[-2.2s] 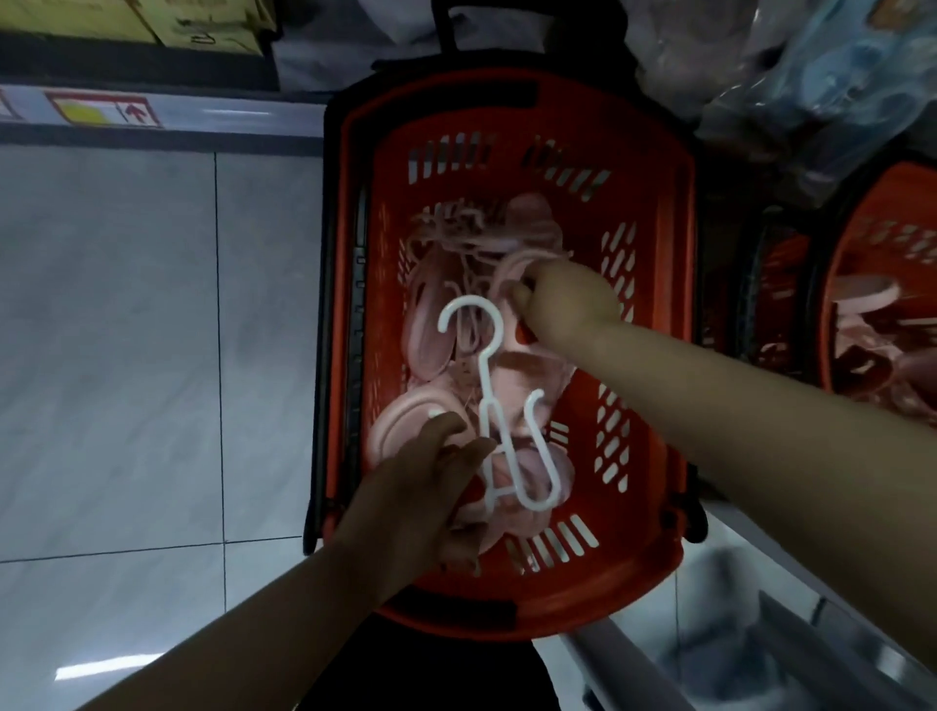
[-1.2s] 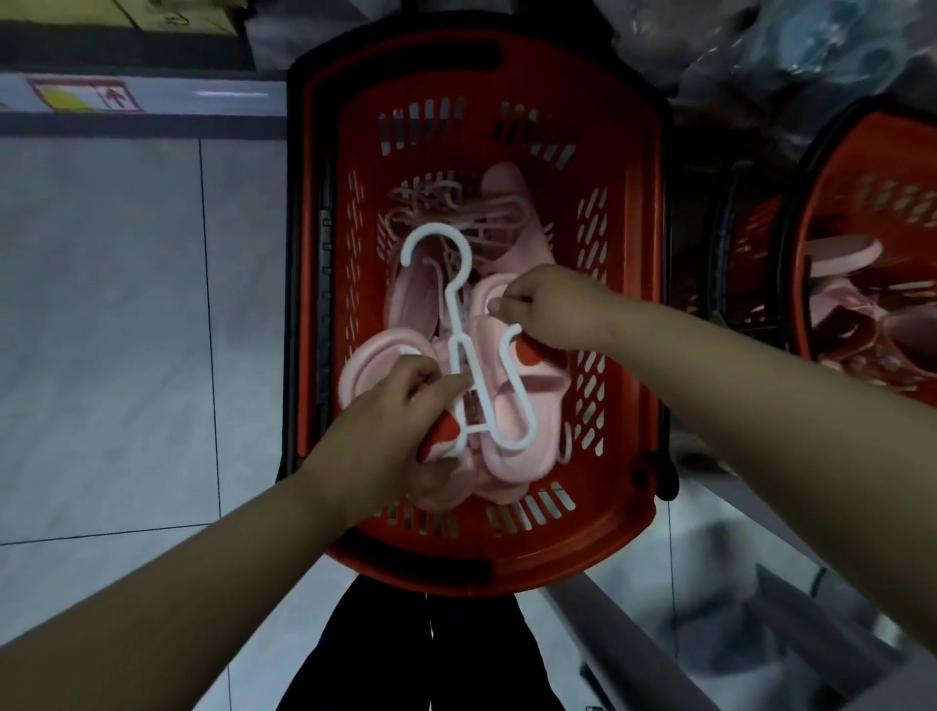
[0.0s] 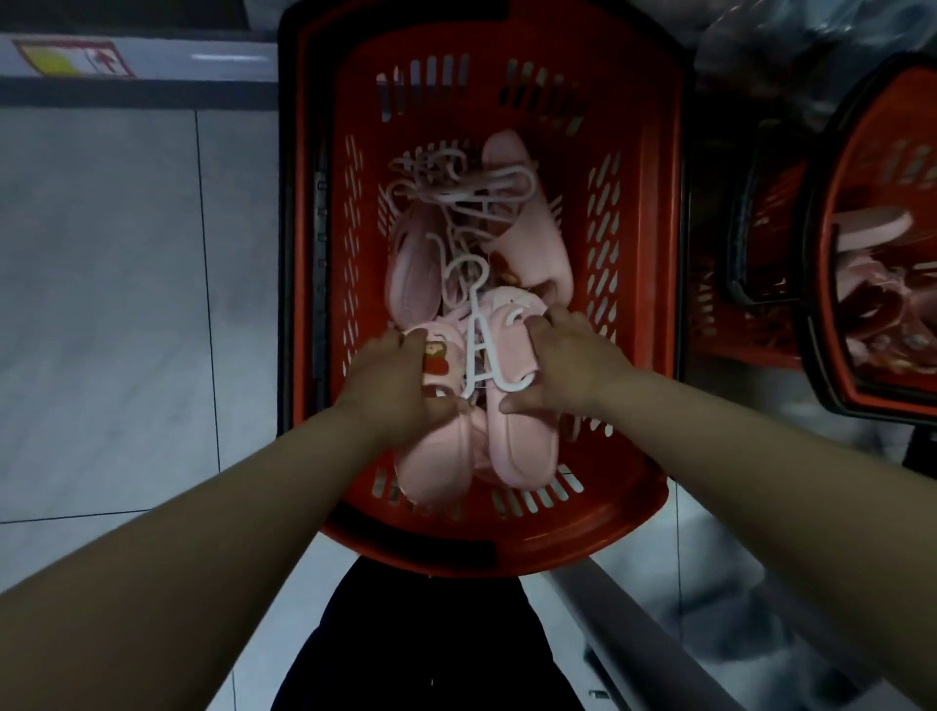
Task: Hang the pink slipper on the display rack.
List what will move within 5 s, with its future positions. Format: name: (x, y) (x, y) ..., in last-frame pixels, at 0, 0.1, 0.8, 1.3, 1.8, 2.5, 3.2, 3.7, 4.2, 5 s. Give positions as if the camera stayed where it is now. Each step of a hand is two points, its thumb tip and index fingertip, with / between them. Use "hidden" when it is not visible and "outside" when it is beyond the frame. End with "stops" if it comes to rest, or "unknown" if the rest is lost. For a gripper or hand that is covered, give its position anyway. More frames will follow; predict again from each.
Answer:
pink slipper with girl and red bow: (518, 388) (519, 387) outside hidden hidden hidden hidden hidden hidden hidden
left hand: (466, 401)/(425, 330) (464, 402)/(426, 339) (554, 579)/outside unknown

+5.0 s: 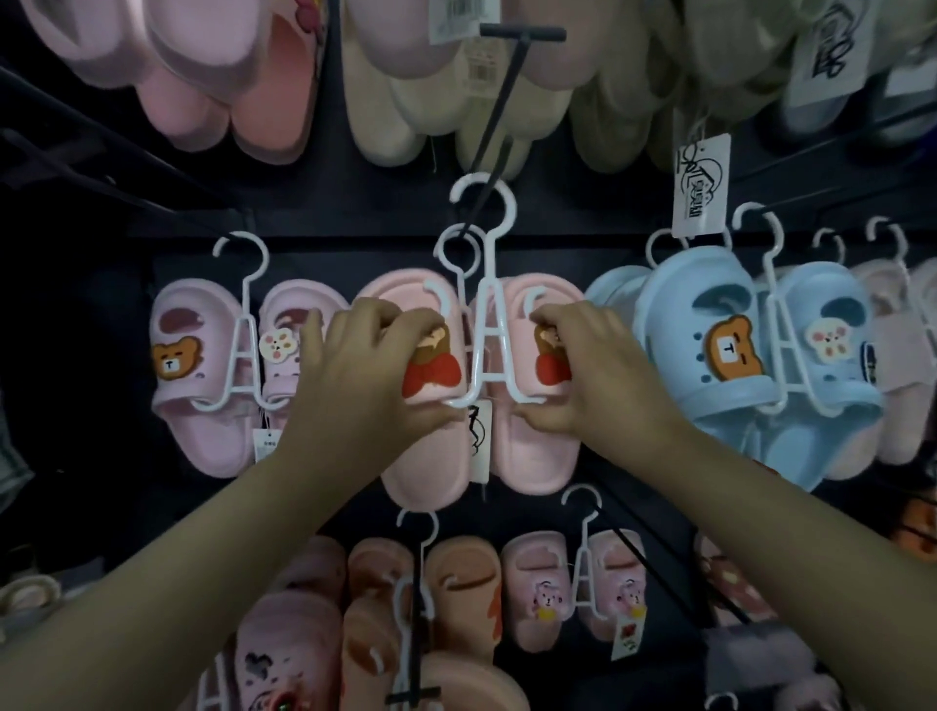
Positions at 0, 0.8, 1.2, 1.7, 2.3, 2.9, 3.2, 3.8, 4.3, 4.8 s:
pink slipper with girl and red bow: (429, 381) (420, 410) (420, 435) (420, 435) hidden hidden hidden hidden hidden hidden
pink slipper with girl and red bow: (539, 378) (549, 404) (551, 421) (551, 421) hidden hidden hidden hidden hidden hidden
white plastic slipper hanger: (490, 301) (485, 334) (488, 358) (488, 358) hidden hidden hidden hidden hidden hidden
left hand: (466, 418)/(425, 330) (449, 497)/(435, 436) outside unknown
right hand: (510, 407)/(531, 314) (537, 492)/(536, 421) outside unknown

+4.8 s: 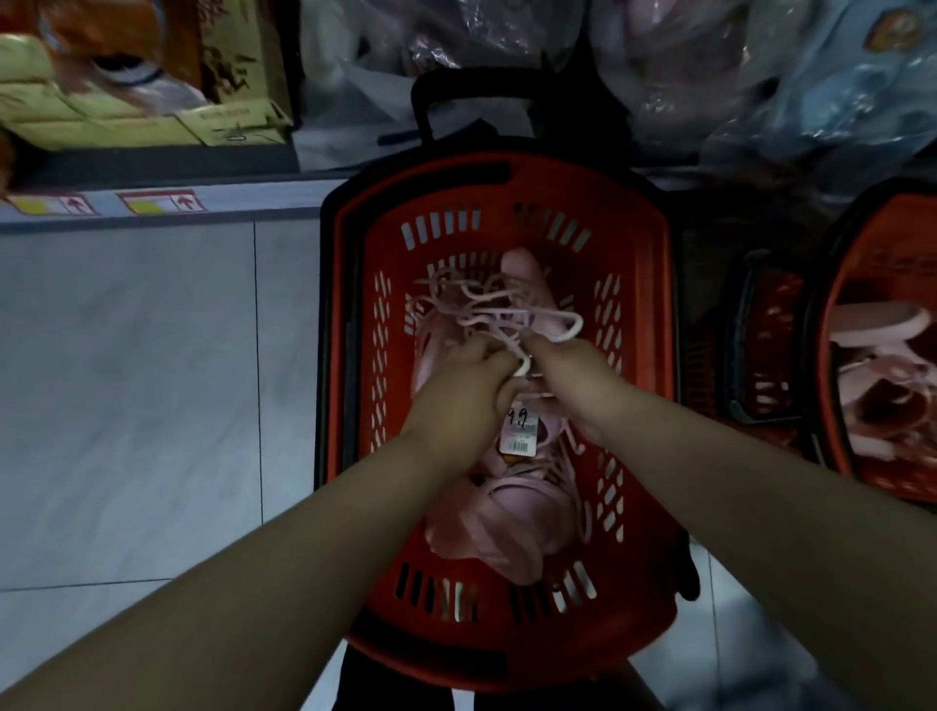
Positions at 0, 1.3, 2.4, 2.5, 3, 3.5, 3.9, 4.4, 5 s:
larger pink slipper with girl and red bow: (480, 531) (466, 515) (467, 489) (465, 487) (462, 466) (428, 440) (424, 456) (426, 469) (428, 443)
larger pink slipper with girl and red bow: (530, 293) (530, 293) (530, 293) (530, 293) (530, 293) (530, 293) (534, 336) (606, 355) (612, 387)
white plastic slipper hanger: (515, 340) (494, 483) (523, 465) (529, 481) (506, 425) (468, 396) (472, 410) (470, 416) (514, 428)
left hand: (521, 377)/(517, 362) (469, 542)/(436, 493) (490, 471)/(434, 398) (490, 469)/(439, 394) (506, 519)/(507, 409) (484, 484)/(477, 387) (483, 488)/(478, 398) (477, 505)/(480, 406) (460, 534)/(508, 432)
right hand: (516, 330)/(499, 341) (504, 533)/(507, 484) (542, 514)/(555, 471) (543, 533)/(559, 491) (488, 512)/(504, 454) (497, 407)/(500, 402) (548, 398)/(566, 345) (642, 325)/(657, 285) (591, 290)/(604, 282)

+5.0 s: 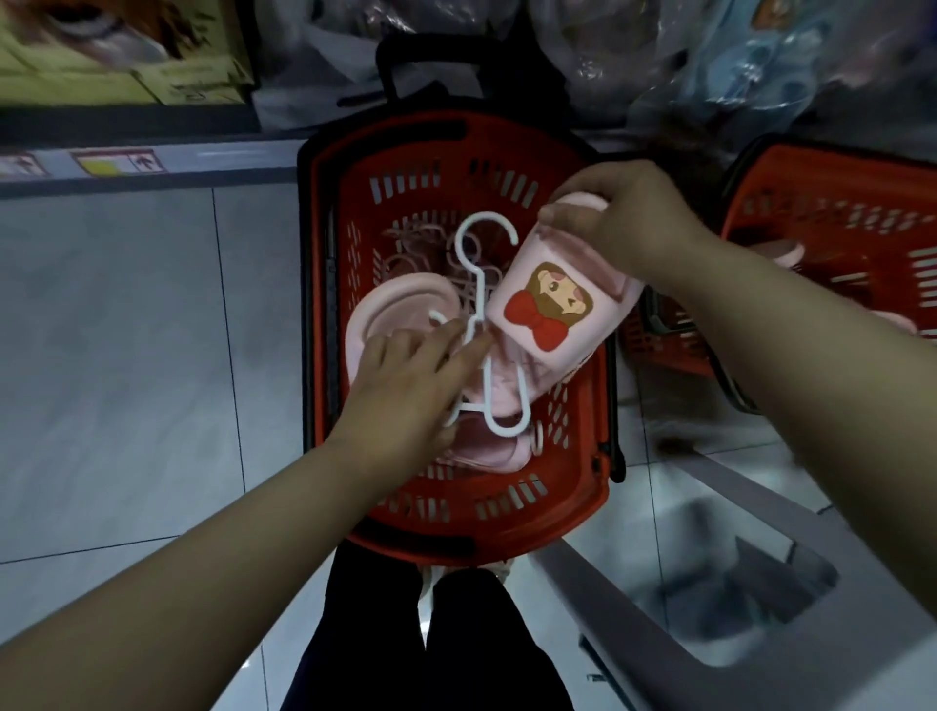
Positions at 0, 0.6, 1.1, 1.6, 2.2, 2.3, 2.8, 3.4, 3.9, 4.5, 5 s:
larger pink slipper with girl and red bow: (407, 352) (375, 354) (325, 349) hidden hidden hidden hidden hidden hidden hidden hidden
larger pink slipper with girl and red bow: (556, 301) (515, 351) (565, 341) hidden hidden hidden hidden hidden hidden hidden hidden
white plastic slipper hanger: (479, 334) (445, 293) (477, 228) hidden hidden hidden hidden hidden hidden hidden hidden
left hand: (439, 422)/(474, 333) (465, 381)/(453, 259) (459, 438)/(422, 210) unknown
right hand: (534, 207)/(545, 204) (495, 381)/(525, 280) (526, 421)/(588, 256) unknown

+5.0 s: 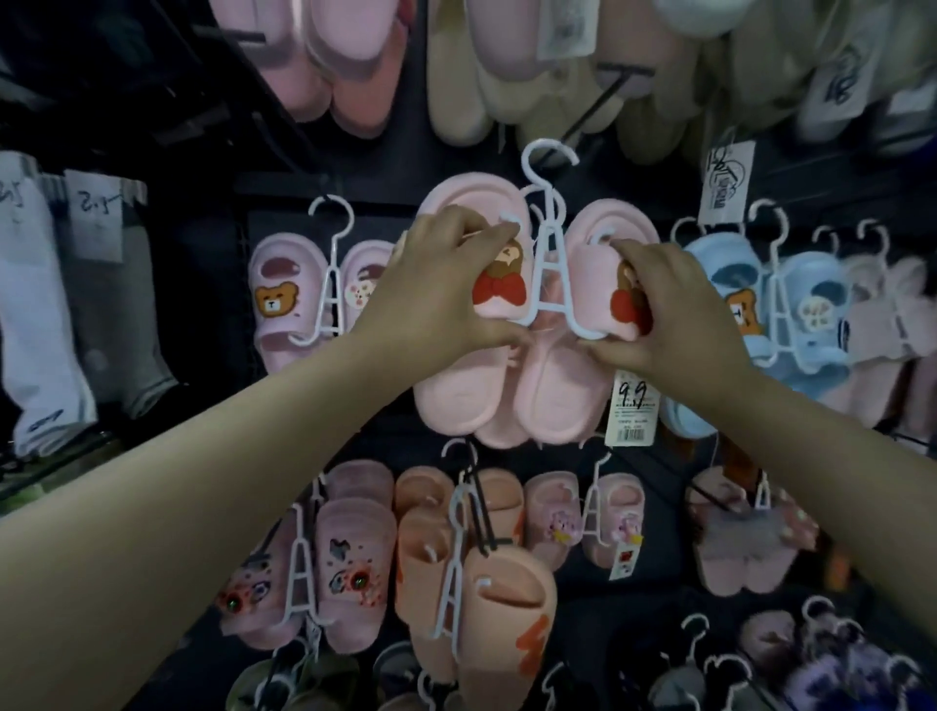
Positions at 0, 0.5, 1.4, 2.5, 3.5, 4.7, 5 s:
larger pink slipper with girl and red bow: (480, 298) (535, 346) (661, 510) hidden hidden hidden hidden
larger pink slipper with girl and red bow: (593, 315) (634, 346) (902, 534) hidden hidden hidden hidden
white plastic slipper hanger: (549, 246) (587, 285) (814, 414) hidden hidden hidden hidden
left hand: (539, 339)/(510, 225) (564, 387)/(531, 292) outside outside outside outside outside
right hand: (580, 341)/(611, 242) (609, 373)/(635, 278) outside outside outside outside outside

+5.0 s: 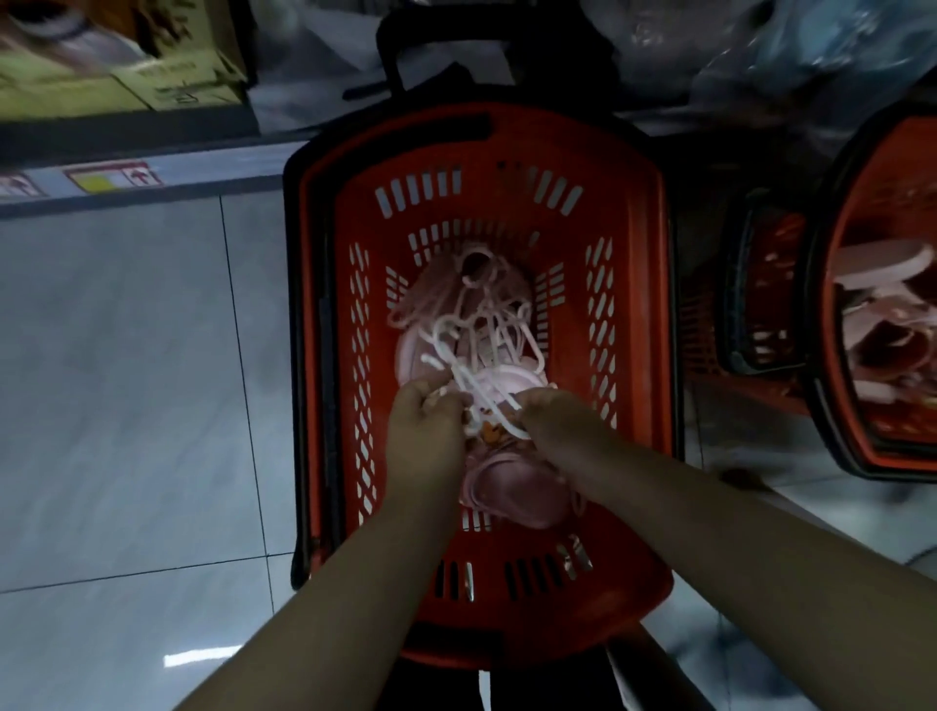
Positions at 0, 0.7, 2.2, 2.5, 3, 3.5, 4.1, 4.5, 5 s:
white plastic slipper hanger: (471, 381) (486, 405) (492, 421) (527, 371) (532, 387) (494, 445) (499, 475) (505, 438) (476, 379)
lilac-pink slipper with bear: (498, 408) (498, 408) (498, 408) (489, 410) (490, 408) (497, 404) (427, 409) (448, 442) (424, 392)
tangle of pink hangers: (490, 323) (490, 323) (483, 297) (481, 307) (481, 307) (481, 307) (481, 307) (481, 307) hidden
left hand: (452, 394)/(454, 370) (402, 347)/(443, 349) (456, 278)/(434, 240) (432, 391)/(426, 366) (483, 414)/(459, 400) (473, 415)/(481, 393) (429, 476)/(408, 448) (448, 535)/(429, 493) (448, 545)/(395, 421)
right hand: (508, 408)/(492, 417) (553, 402)/(526, 397) (563, 392)/(540, 396) (595, 401)/(581, 391) (570, 445)/(558, 440) (511, 498)/(517, 487) (530, 550)/(543, 559) (537, 524)/(549, 541) (505, 485)/(526, 503)

